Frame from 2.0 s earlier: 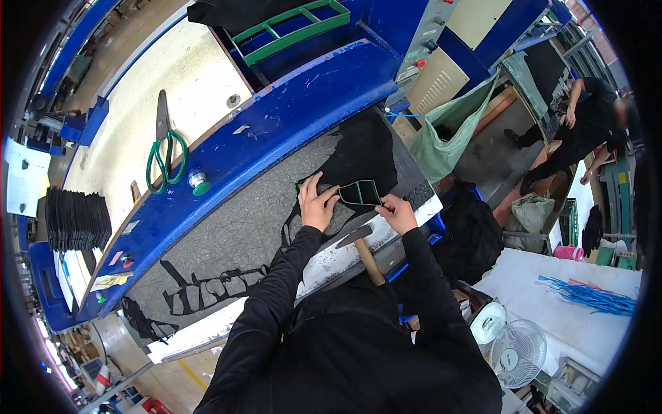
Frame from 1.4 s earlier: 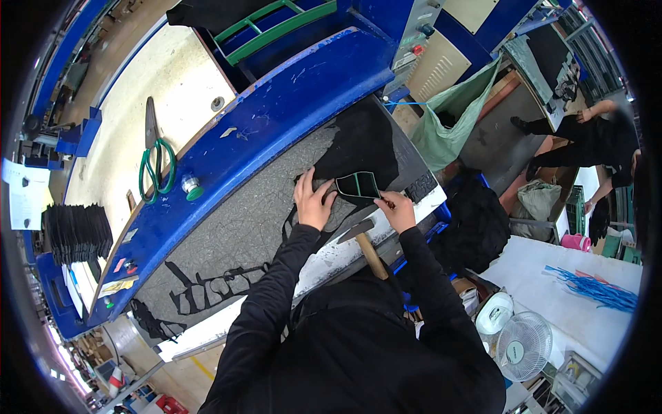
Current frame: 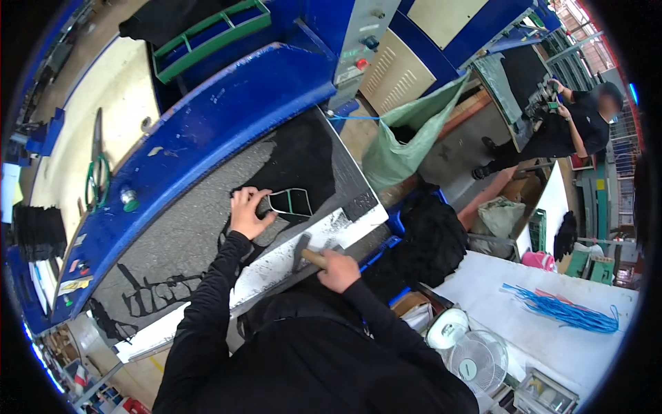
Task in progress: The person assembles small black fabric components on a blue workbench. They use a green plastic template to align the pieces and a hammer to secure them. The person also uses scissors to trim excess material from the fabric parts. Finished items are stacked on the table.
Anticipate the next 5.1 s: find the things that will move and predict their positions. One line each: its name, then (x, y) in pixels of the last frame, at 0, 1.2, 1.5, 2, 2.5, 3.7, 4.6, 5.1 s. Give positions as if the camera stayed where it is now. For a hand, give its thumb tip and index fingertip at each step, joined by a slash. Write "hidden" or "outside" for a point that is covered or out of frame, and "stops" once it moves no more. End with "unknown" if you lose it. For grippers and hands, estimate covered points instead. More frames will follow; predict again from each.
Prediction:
small green cutting die template: (290, 203) (260, 161) hidden hidden hidden (265, 201) (293, 203) (297, 198)
hammer with wooden handle: (317, 259) (317, 191) (317, 191) (317, 191) (317, 191) (317, 191) (342, 242) (352, 238)
left hand: (272, 216)/(269, 193) (223, 249)/(223, 255) (208, 238)/(208, 244) (203, 233)/(203, 237) (198, 236)/(199, 235) (271, 212)/(270, 209) (276, 195)/(263, 197) (281, 191)/(274, 189)
right hand: (321, 271)/(324, 258) (167, 235)/(174, 228) (142, 227)/(157, 228) (256, 225)/(247, 212) (248, 226)/(242, 209) (294, 215)/(294, 188) (340, 238)/(347, 231) (348, 241)/(352, 237)

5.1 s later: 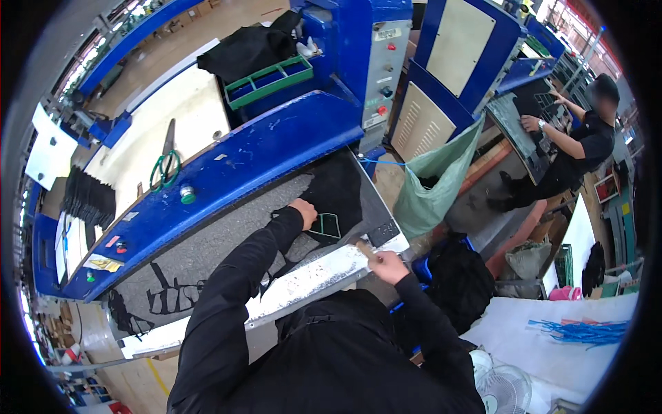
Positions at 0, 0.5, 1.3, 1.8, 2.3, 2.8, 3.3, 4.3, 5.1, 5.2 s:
small green cutting die template: (326, 225) (324, 226) (323, 226) (322, 224) (321, 228) (327, 227) (330, 229) (362, 217) (302, 207) (306, 206)
hammer with wooden handle: (370, 254) (387, 251) (397, 248) (377, 251) (369, 281) (345, 276) (320, 280) stops
small black fabric piece: hidden hidden hidden hidden hidden hidden hidden (314, 248) (304, 236) (303, 234)
left hand: (312, 221)/(307, 220) (312, 222)/(306, 222) (313, 232)/(311, 234) (310, 233)/(308, 234) (312, 231)/(307, 239) (317, 227)/(312, 234) (321, 229)/(315, 239) (319, 249)/(312, 241) (306, 223)/(297, 213) (306, 225)/(300, 215)
right hand: (369, 264)/(373, 262) (381, 264)/(384, 269) (387, 257)/(391, 265) (375, 268)/(382, 273) (355, 283)/(359, 282) (350, 290)/(355, 287) (329, 285)/(327, 263) (374, 227)/(384, 207) (329, 208)/(329, 205) (330, 207)/(330, 204)

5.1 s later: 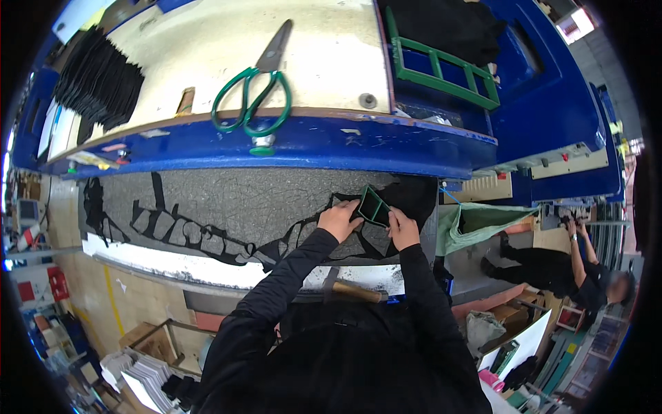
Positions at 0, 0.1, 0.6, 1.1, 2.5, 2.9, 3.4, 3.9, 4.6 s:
small black fabric piece: (354, 231) (353, 229) (350, 216) (348, 213) (337, 198) (338, 198) (338, 198) (339, 198) (339, 203)
left hand: (361, 219)/(357, 201) (360, 219)/(358, 204) (358, 218)/(358, 203) (357, 217)/(357, 205) (344, 210)/(348, 191) stops
right hand: (390, 215)/(389, 209) (392, 215)/(391, 209) (393, 218)/(392, 211) (395, 207)/(388, 196) (377, 225)/(382, 213) stops

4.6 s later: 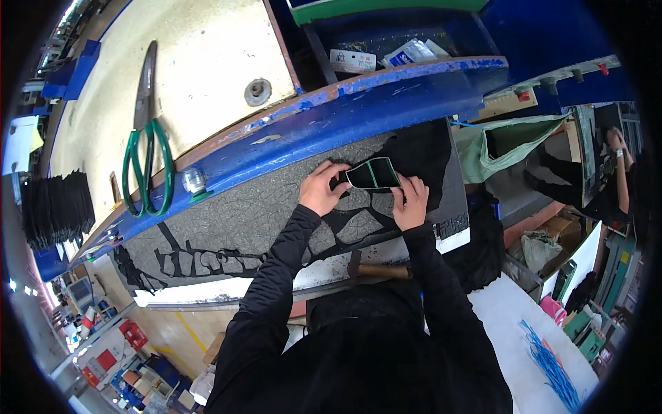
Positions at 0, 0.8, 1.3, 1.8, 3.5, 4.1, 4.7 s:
small green cutting die template: (371, 174) (369, 162) (371, 166) (372, 180) hidden hidden (363, 145)
hammer with wooden handle: (378, 271) (378, 271) (378, 271) (378, 271) hidden (345, 217) (361, 252)
small black fabric piece: (338, 181) (334, 172) (336, 173) (335, 189) (302, 263) (301, 268) (300, 274)
left hand: (348, 186)/(347, 168) (346, 179)/(339, 162) (348, 179)/(344, 162) (346, 191)/(344, 174) (299, 262)/(297, 257) (284, 238)/(271, 227) (301, 262)/(297, 251)
right hand: (396, 188)/(397, 174) (392, 181)/(394, 166) (394, 184)/(397, 170) (396, 197)/(398, 177) (304, 271)/(317, 263) (323, 237)/(322, 226) (354, 259)/(345, 248)

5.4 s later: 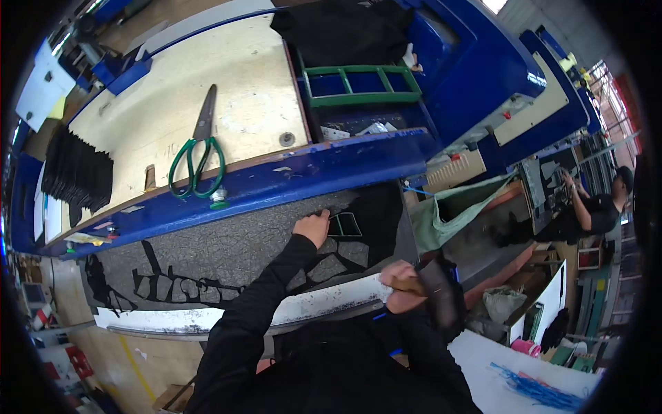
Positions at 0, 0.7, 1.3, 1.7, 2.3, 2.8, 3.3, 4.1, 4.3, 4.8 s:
small green cutting die template: (343, 225) (356, 230) (331, 241) (322, 275) hidden hidden (325, 278) (321, 281) (323, 279) (325, 268)
hammer with wooden handle: (422, 290) (381, 276) (331, 311) stops
small black fabric piece: hidden hidden (287, 290) (304, 324) (314, 283) (319, 279) (336, 303) (287, 296) (256, 297) (292, 266)
small black fabric piece: hidden hidden hidden hidden (346, 215) (348, 275) (338, 298) hidden hidden hidden
left hand: (327, 223)/(323, 214) (341, 225)/(335, 223) (290, 291)/(283, 273) (305, 326)/(306, 324) (289, 267)/(321, 259) (303, 257)/(337, 261) (310, 270)/(350, 276) (274, 285)/(294, 278) (255, 286)/(264, 280) (297, 271)/(294, 261)
right hand: (395, 285)/(390, 278) (371, 280)/(367, 287) (335, 268)/(333, 246) (327, 287)/(323, 263) (346, 227)/(344, 215) (355, 280)/(350, 269) (339, 291)/(349, 288) (330, 297)/(337, 285) (332, 309)/(336, 298) (334, 283)/(326, 262)

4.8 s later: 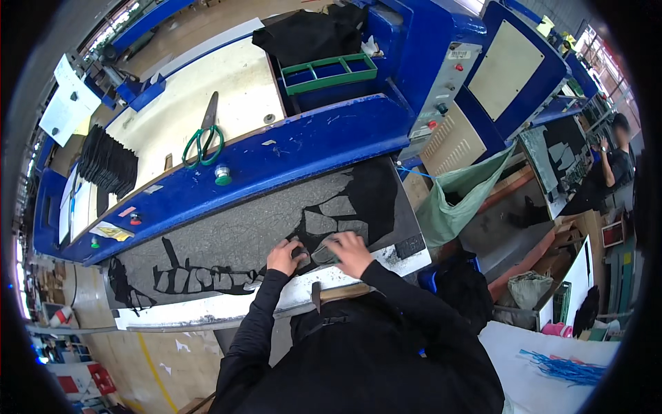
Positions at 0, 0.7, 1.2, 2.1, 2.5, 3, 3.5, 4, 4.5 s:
small green cutting die template: (329, 249) (376, 204) (316, 239) (309, 247) (310, 246) (279, 237) (270, 245) (275, 243) (277, 247)
black fabric sheet with cut-outs: (354, 207) (351, 204) (301, 227) (285, 237) (287, 232) (257, 239) (254, 241) stops
left hand: (305, 256)/(301, 246) (288, 249)/(296, 241) (223, 260)/(222, 254) (212, 275)/(205, 266) (277, 250)/(270, 244) (251, 259)/(242, 251) (223, 273)/(222, 259) (273, 271)/(264, 262) (273, 272)/(265, 265)
right hand: (339, 264)/(328, 242) (386, 196)/(395, 191) (325, 243)/(335, 244) (316, 251)/(325, 253) (317, 253)/(321, 240) (290, 235)/(283, 223) (279, 243)/(274, 232) (281, 242)/(279, 233) (283, 246)/(283, 237)

